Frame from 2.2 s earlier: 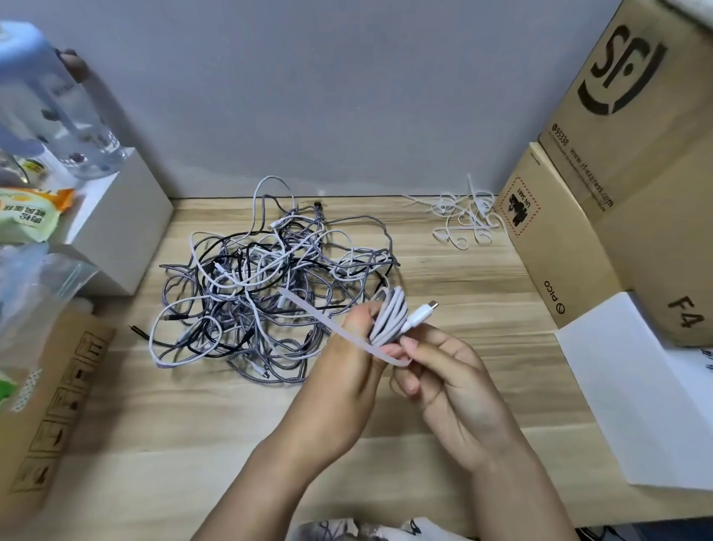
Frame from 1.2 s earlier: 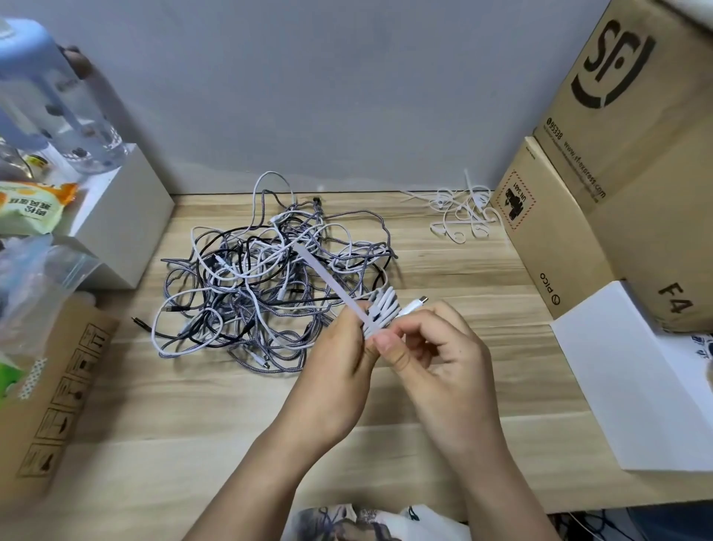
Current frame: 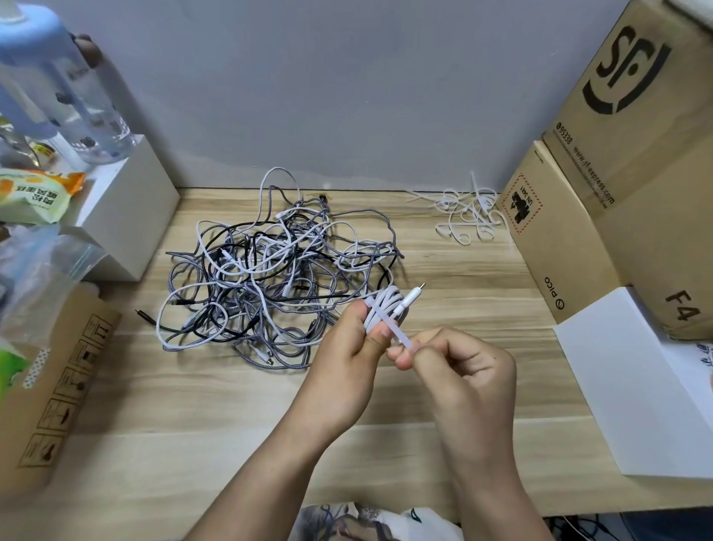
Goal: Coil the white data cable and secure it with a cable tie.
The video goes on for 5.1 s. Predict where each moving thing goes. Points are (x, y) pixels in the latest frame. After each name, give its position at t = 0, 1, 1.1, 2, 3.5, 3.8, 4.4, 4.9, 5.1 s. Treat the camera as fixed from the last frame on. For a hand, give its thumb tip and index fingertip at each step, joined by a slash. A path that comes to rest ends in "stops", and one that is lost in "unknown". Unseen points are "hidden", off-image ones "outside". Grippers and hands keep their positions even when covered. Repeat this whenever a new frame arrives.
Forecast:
white data cable: (385, 306) (403, 353) (412, 362) (374, 334) (408, 344) (380, 337) (390, 315) (382, 330) (379, 339)
translucent white cable tie: (392, 327) (415, 362) (419, 363) (380, 326) (446, 314) (426, 324) (403, 338) (389, 357) (389, 354)
left hand: (394, 316)/(402, 312) (412, 362)/(416, 339) (421, 369)/(431, 321) (377, 352)/(373, 372) (405, 297)/(424, 313) (380, 325)/(409, 328) (410, 351)/(399, 362) (415, 370)/(397, 366) (406, 368)/(390, 371)
right hand: (410, 355)/(401, 366) (391, 321)/(404, 318) (391, 318)/(393, 326) (364, 343)/(378, 358) (523, 244)/(508, 286) (494, 268)/(492, 292) (409, 335)/(445, 339) (393, 354)/(422, 356) (392, 340)/(407, 348)

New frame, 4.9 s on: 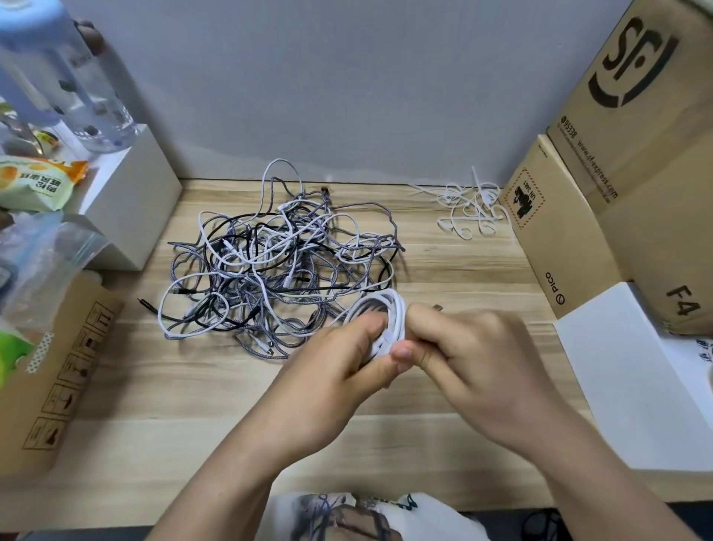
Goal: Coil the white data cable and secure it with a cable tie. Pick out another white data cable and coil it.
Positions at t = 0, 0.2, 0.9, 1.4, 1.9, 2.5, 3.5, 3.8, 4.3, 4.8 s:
white data cable: (381, 317) (378, 328) (376, 335) (397, 344) (414, 353) (479, 312) (469, 323) stops
translucent white cable tie: (388, 344) (388, 342) (383, 360) (405, 348) (423, 337) (483, 300) (475, 314) stops
white data cable: hidden hidden hidden hidden hidden hidden (306, 323) (299, 326) (310, 272) (356, 304)
left hand: (413, 356)/(395, 354) (404, 356)/(388, 360) (414, 373)/(400, 374) (424, 400)/(428, 418) (415, 363)/(396, 318) (466, 323)/(470, 314) (350, 366)/(357, 362) (324, 355)/(335, 346) (306, 273)/(364, 299) (327, 277)/(335, 264)
right hand: (392, 341)/(421, 343) (391, 328)/(405, 336) (382, 347)/(381, 349) (354, 336)/(355, 342) (412, 354)/(417, 337) (477, 308)/(491, 293) (354, 327)/(339, 320) (313, 332)/(313, 334) (322, 293)/(306, 302) (388, 335)/(402, 370)

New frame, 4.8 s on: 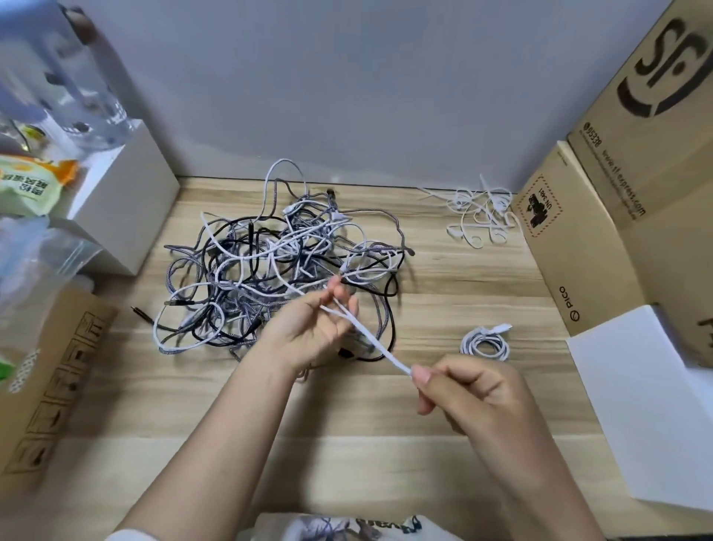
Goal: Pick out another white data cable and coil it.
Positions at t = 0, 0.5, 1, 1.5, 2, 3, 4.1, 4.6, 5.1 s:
white data cable: (368, 332) (354, 317) (366, 300) (379, 317) (363, 382) (442, 320) (437, 388) (423, 315) (418, 320)
left hand: (334, 292)/(343, 280) (336, 276)/(344, 272) (380, 298)/(401, 299) (300, 237)/(317, 239) (355, 291)/(372, 285) (401, 316)/(388, 360) (438, 363)/(456, 377) (424, 287)/(471, 275) (442, 311)/(426, 252)
right hand: (409, 386)/(423, 423) (377, 333)/(409, 267) (353, 321)/(352, 287) (428, 349)/(456, 404) (372, 369)/(361, 342) (500, 327)/(480, 329) (422, 377)/(440, 405) (437, 338)/(415, 339) (403, 378)/(412, 407)

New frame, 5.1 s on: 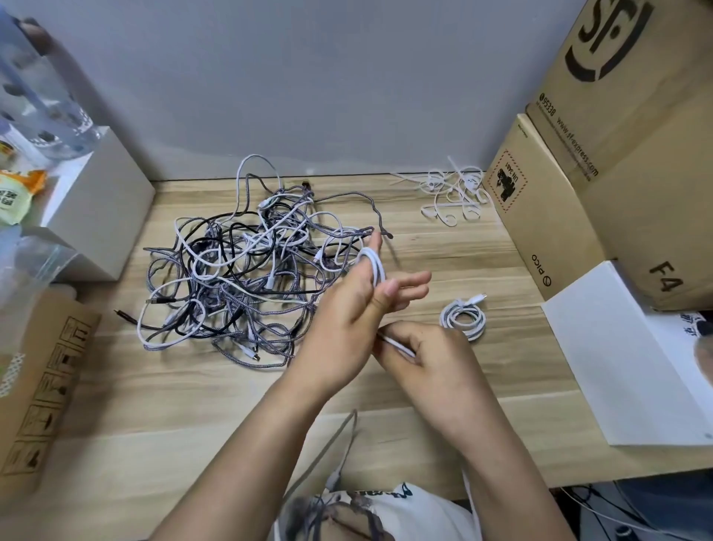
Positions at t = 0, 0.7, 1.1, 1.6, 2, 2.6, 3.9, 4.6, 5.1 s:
white data cable: (375, 284) (373, 302) (366, 270) (350, 268) (392, 337) (354, 263) (347, 261) (371, 301) (396, 353)
left hand: (397, 274)/(380, 222) (389, 310)/(371, 320) (360, 273)/(392, 282) (370, 276)/(362, 222) (396, 288)/(399, 342) (348, 262)/(402, 270) (327, 242)/(376, 245) (400, 304)/(408, 321) (424, 322)/(380, 389)
right hand: (367, 341)/(378, 367) (405, 300)/(390, 325) (385, 286)/(383, 306) (355, 331)/(355, 367) (367, 340)/(370, 331) (379, 305)/(361, 304) (406, 308)/(386, 303) (371, 338)/(384, 325) (392, 288)/(393, 359)

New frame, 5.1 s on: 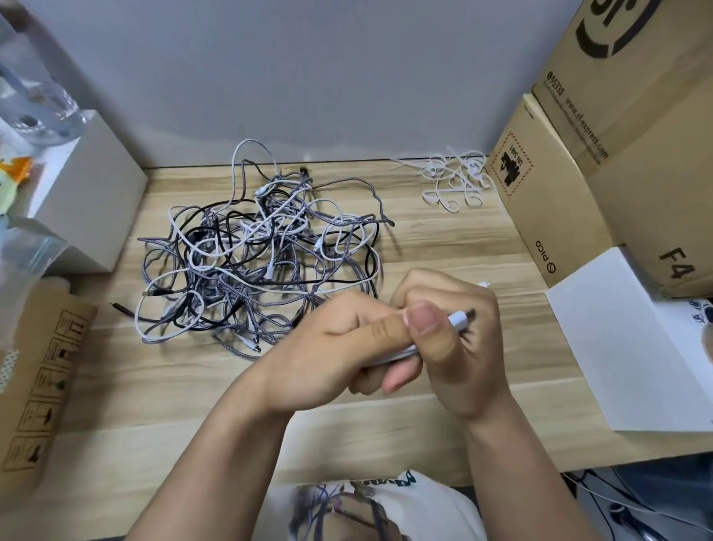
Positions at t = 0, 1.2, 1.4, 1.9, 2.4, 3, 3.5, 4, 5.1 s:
white data cable: (407, 348) (368, 206) (363, 213) (365, 245) (358, 266) (385, 294) (386, 302) (379, 299) (369, 284)
translucent white cable tie: hidden (445, 201) (461, 187) (381, 237) (402, 337) (435, 377) (409, 419) (422, 455) (363, 324)
left hand: (437, 315)/(390, 385) (360, 202)/(358, 226) (351, 208)/(353, 232) (376, 249)/(371, 278) (377, 267)/(365, 301) (398, 313)/(365, 328) (408, 323)/(387, 303) (396, 312)/(386, 305) (373, 287)/(358, 328)
right hand: (403, 279)/(402, 353) (450, 215)/(450, 216) (457, 204)/(454, 204) (397, 247)/(390, 270) (429, 285)/(389, 373) (373, 330)/(368, 328) (396, 317)/(423, 361) (402, 330)/(406, 371) (407, 343)/(379, 396)

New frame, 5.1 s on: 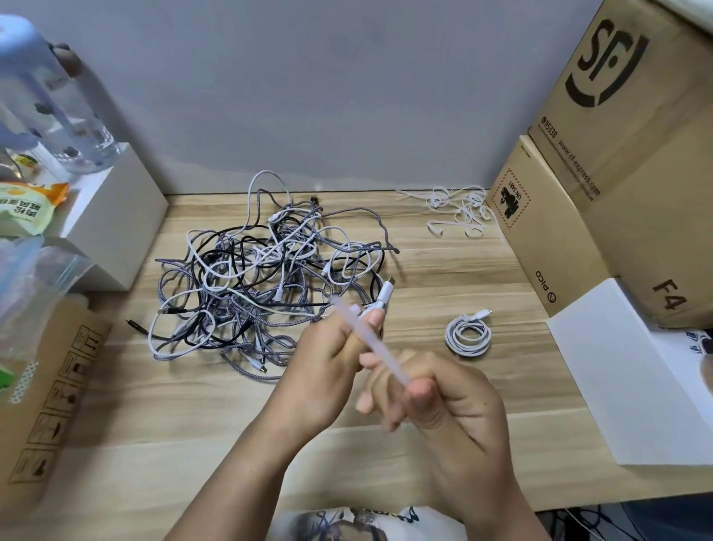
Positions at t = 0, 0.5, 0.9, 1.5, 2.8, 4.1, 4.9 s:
white data cable: (375, 306) (378, 310) (389, 321) (370, 333) (392, 377) (398, 340) (380, 367)
translucent white cable tie: (371, 339) (381, 334) (384, 320) (412, 395) (355, 326) (420, 353) (408, 322)
left hand: (379, 309)/(364, 347) (392, 313)/(367, 344) (408, 329)/(389, 360) (419, 347)/(411, 336) (413, 359)/(398, 374) (391, 357)/(408, 378) (369, 303)/(423, 365)
right hand: (410, 356)/(384, 408) (395, 346)/(402, 402) (380, 332)/(409, 388) (389, 326)/(389, 307) (390, 342)/(371, 358) (437, 351)/(456, 360) (383, 343)/(384, 335)

